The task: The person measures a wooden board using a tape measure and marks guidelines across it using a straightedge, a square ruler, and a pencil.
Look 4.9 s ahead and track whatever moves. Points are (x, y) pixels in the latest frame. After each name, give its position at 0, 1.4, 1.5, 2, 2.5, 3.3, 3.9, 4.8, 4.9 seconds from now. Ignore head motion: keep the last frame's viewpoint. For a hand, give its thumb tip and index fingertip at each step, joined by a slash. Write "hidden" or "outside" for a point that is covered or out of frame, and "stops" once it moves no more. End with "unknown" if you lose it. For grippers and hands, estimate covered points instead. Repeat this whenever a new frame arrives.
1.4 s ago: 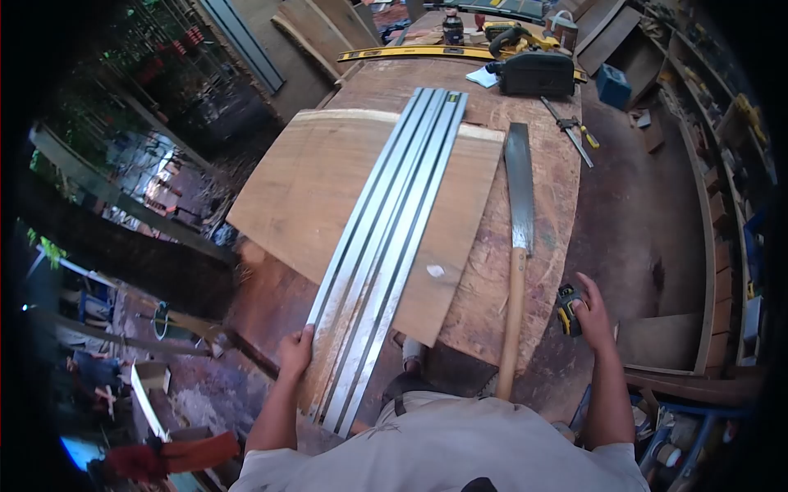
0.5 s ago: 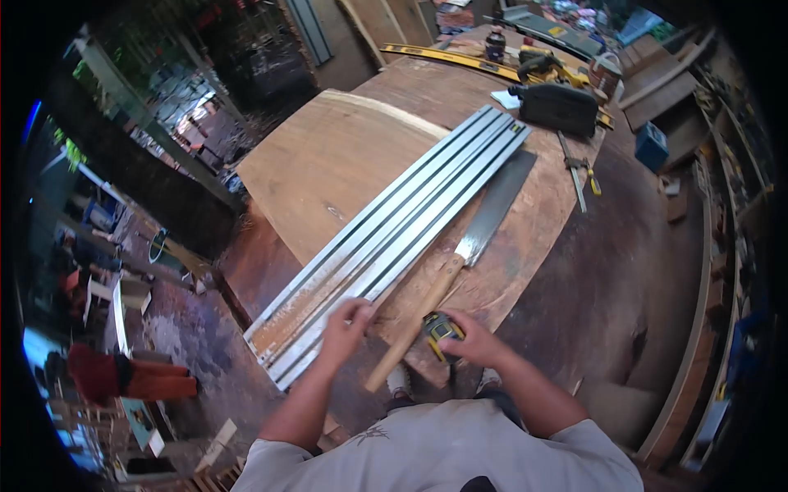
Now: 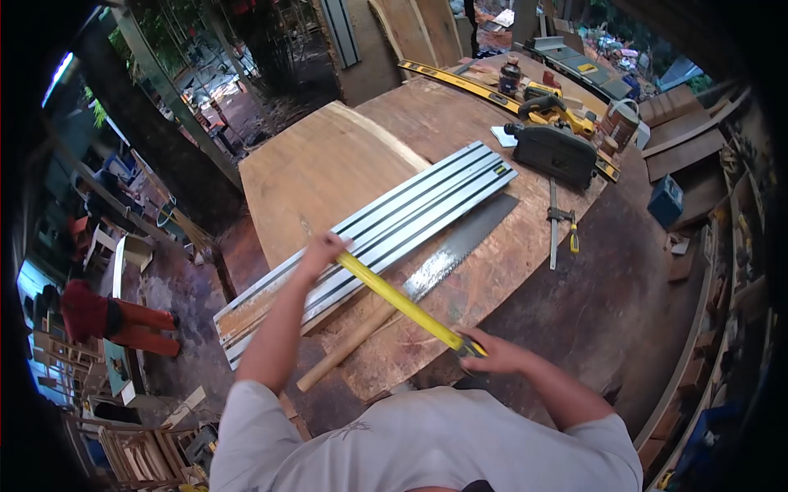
yellow and black tape measure: (472, 353) (444, 171) (444, 172) (453, 171) stops
left hand: (349, 241)/(341, 249) (411, 162)/(397, 153) (411, 163)/(397, 152) (415, 158)/(402, 147) (424, 158)/(418, 148) (420, 153)/(412, 142) (427, 145)/(411, 134) (399, 135)/(384, 135) (397, 130)/(379, 132)
right hand: (463, 365)/(460, 332) (436, 151)/(433, 168) (435, 152)/(432, 169) (447, 150)/(441, 165) (453, 152)/(441, 165) (449, 148)/(435, 160) stops

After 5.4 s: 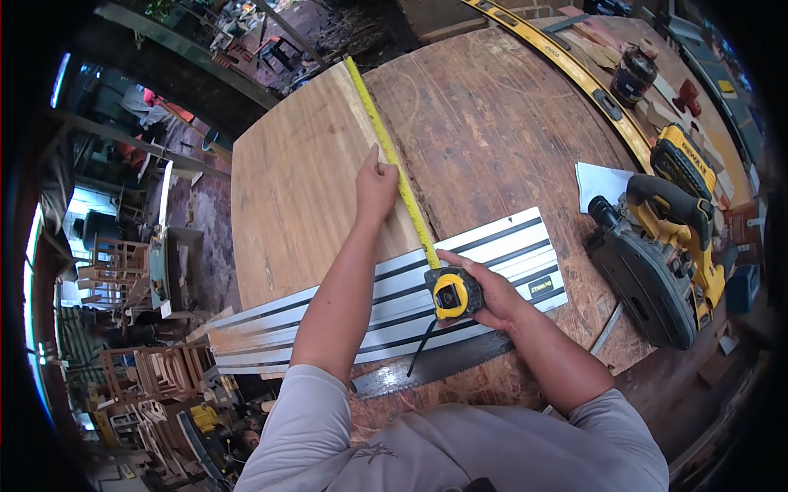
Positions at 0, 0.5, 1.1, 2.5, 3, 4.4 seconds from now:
aluminium guide rail straightedge: (394, 303) (394, 303) (394, 303) (328, 318) (327, 307) (340, 306)
yellow and black tape measure: (453, 294) (456, 294) (462, 288) (441, 397) (384, 433) (305, 401)
left hand: (393, 169)/(372, 148) (392, 172)/(373, 152) (411, 196)/(391, 171) (304, 368)/(286, 353) (328, 362)/(324, 348) (232, 318)/(231, 313)
right hand: (464, 257)/(438, 254) (467, 257)/(440, 256) (474, 252)/(443, 256) (444, 383)/(429, 355) (381, 427)/(383, 396) (296, 386)/(302, 367)

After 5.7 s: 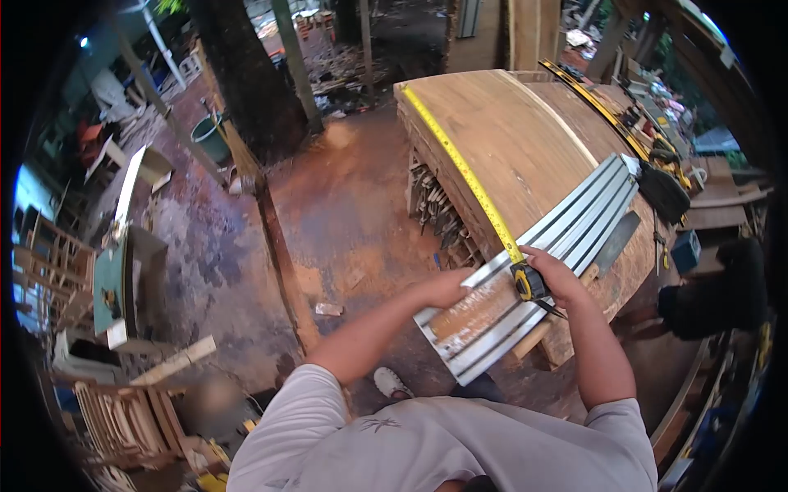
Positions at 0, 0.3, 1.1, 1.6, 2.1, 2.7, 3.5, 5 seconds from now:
aluminium guide rail straightedge: (566, 241) (561, 248) (546, 225) (575, 235) (566, 234) (584, 227) (609, 232) (609, 232)
yellow and black tape measure: (528, 282) (515, 279) (489, 252) (516, 282) (465, 375) (507, 403) (464, 422) (510, 239)
left hand: (471, 292)/(476, 275) (474, 314)/(482, 294) (424, 237)/(440, 242) (490, 260)/(495, 269) (505, 257)/(510, 263) (563, 264)/(566, 265) (588, 257)/(576, 269) (394, 86)/(394, 87)
right hand: (530, 260)/(518, 251) (517, 257)/(508, 247) (487, 243)/(486, 227) (517, 277)/(533, 267) (479, 371)/(503, 378) (524, 404)/(537, 399) (472, 420)/(488, 420) (509, 235)/(503, 229)

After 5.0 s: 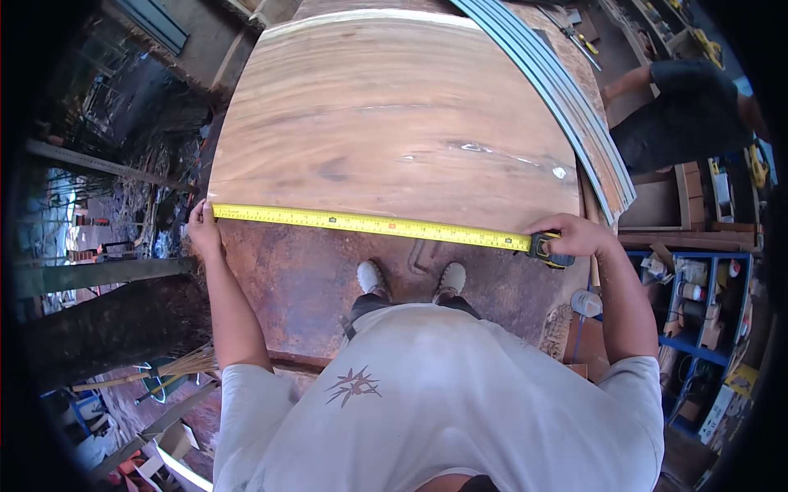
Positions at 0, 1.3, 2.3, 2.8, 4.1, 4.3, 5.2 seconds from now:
aluminium guide rail straightedge: (560, 84) (560, 84) (560, 84) (560, 84) (560, 84) (560, 84) (535, 63)
yellow and black tape measure: (550, 248) (554, 244) (555, 249) (552, 250) (526, 261) (532, 263) (511, 256)
left hand: (205, 203)/(205, 200) (205, 197)/(198, 193) (446, 223)/(445, 225) (447, 224)/(449, 225) (455, 229)/(468, 230) (447, 228)/(457, 227) (458, 230)/(462, 225)
right hand: (550, 250)/(526, 235) (543, 230)/(526, 234) (546, 237)/(532, 236) (544, 250)/(534, 241) (558, 252)/(538, 237) (580, 248)/(558, 232) (631, 122)/(630, 129)

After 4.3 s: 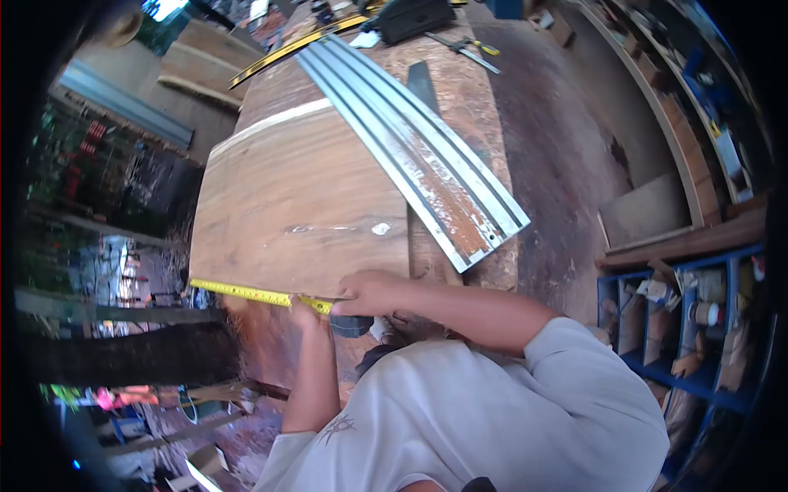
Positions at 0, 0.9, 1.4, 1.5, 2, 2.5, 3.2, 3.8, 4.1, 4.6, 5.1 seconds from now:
aluminium guide rail straightedge: (399, 135) (423, 101) (420, 99) (408, 96) (392, 84) stops
yellow and black tape measure: (351, 321) (357, 313) (371, 321) (368, 324) (359, 316) (366, 322) (366, 317) (364, 314) (367, 316) (363, 318) (359, 318)
wooden pencil: hidden hidden hidden hidden hidden (463, 220) (493, 216) (291, 265) (282, 272) (281, 270) (280, 262)
right hand: (336, 310)/(344, 293) (523, 121)/(532, 129) (513, 122)/(520, 111) (489, 140)/(490, 134) (461, 218)/(447, 209) (474, 218)/(471, 213) (493, 232)/(495, 232) (279, 276)/(279, 275) (274, 287)/(276, 285) (274, 283)/(279, 283) (262, 264)/(264, 254)

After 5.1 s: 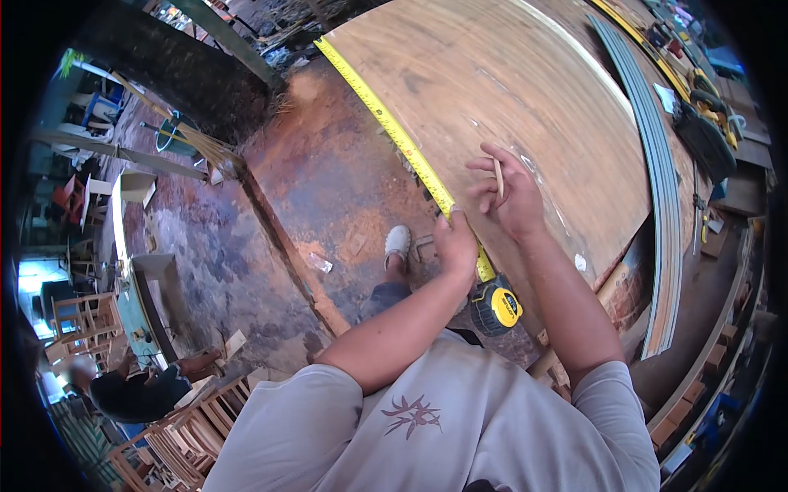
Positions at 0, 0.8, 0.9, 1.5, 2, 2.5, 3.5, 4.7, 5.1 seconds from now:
yellow and black tape measure: (496, 309) (497, 309) (497, 308) (492, 309) (459, 298) (378, 251) (320, 179) (327, 172) (328, 171)
wooden pencil: (499, 177) (473, 170) (472, 171) (475, 170) (480, 171) (489, 187) (472, 208) (470, 209) (466, 211)
left hand: (455, 208)/(467, 210) (454, 210)/(466, 211) (455, 209)/(468, 213) (455, 209)/(468, 215) (436, 203)/(445, 219) (349, 166)/(360, 180) (334, 89)/(337, 105) (344, 80)/(346, 97) (346, 80)/(348, 97)
right hand: (492, 161)/(488, 143) (453, 174)/(457, 176) (451, 173)/(455, 175) (454, 174)/(458, 175) (454, 173)/(457, 176) (471, 178)/(472, 176) (454, 189)/(460, 193) (452, 190)/(458, 194) (449, 192)/(454, 196)

